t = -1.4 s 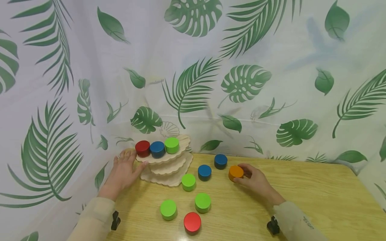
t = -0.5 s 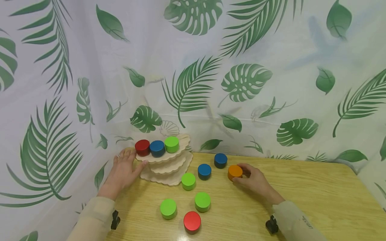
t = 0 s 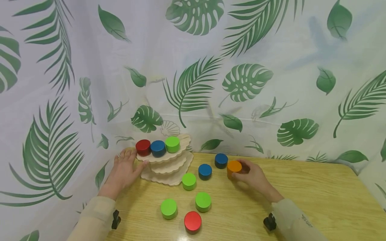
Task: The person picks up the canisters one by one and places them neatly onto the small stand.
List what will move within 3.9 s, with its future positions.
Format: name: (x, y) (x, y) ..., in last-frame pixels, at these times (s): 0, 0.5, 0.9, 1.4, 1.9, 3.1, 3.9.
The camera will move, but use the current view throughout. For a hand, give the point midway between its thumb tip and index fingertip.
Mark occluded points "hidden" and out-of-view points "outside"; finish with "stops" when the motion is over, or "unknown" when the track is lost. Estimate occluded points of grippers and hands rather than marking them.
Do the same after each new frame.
orange round canister: (234, 168) (223, 157) (214, 151) (204, 144) (196, 141) (187, 137) (184, 136)
right hand: (236, 163) (226, 154) (218, 148) (208, 143) (200, 140) (192, 137) (189, 135)

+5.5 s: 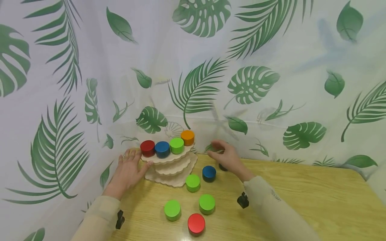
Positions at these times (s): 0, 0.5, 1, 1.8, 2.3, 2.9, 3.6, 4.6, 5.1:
blue round canister: (223, 167) (223, 167) (226, 163) (226, 163) (226, 162) (217, 159) (196, 165) (177, 169) (174, 168)
right hand: (214, 145) (228, 151) (231, 157) (230, 159) (231, 159) (221, 156) (202, 161) (184, 165) (184, 163)

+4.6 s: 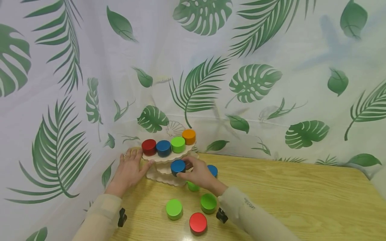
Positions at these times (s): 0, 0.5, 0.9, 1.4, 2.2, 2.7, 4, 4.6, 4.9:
blue round canister: (179, 168) (175, 167) (172, 167) (167, 166) stops
right hand: (186, 164) (185, 162) (183, 163) (180, 164) (178, 164) (194, 161) (214, 163) (215, 166) (216, 167)

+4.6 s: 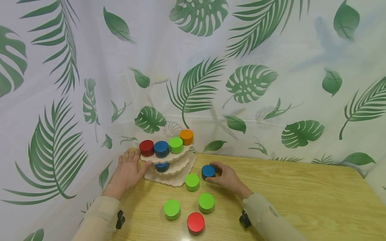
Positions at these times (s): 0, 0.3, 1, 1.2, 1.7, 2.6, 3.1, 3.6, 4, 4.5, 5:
blue round canister: (208, 173) (208, 173) (208, 172) (207, 171) (204, 169) (193, 169) (186, 168) (183, 167) (181, 166) stops
right hand: (213, 166) (213, 167) (213, 167) (212, 165) (209, 164) (198, 164) (192, 164) (188, 163) stops

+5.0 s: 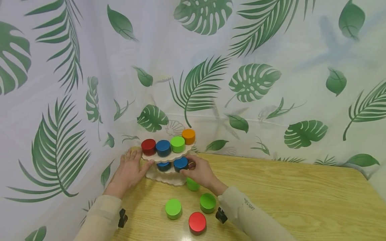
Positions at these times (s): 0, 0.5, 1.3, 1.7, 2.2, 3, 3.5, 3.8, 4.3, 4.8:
right hand: (189, 161) (188, 160) (186, 160) (185, 160) (185, 158) (195, 158) (201, 163) (205, 167) (212, 180) (213, 188)

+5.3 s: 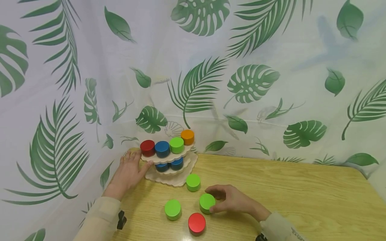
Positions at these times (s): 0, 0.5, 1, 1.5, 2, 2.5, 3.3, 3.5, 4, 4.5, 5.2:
green round canister: (207, 204) (207, 202) (207, 200) (203, 188) (198, 170) (194, 162) (192, 160) (192, 160) (190, 158) stops
right hand: (213, 193) (212, 193) (211, 192) (208, 182) (203, 165) (201, 158) (199, 155) (199, 155) (197, 154) stops

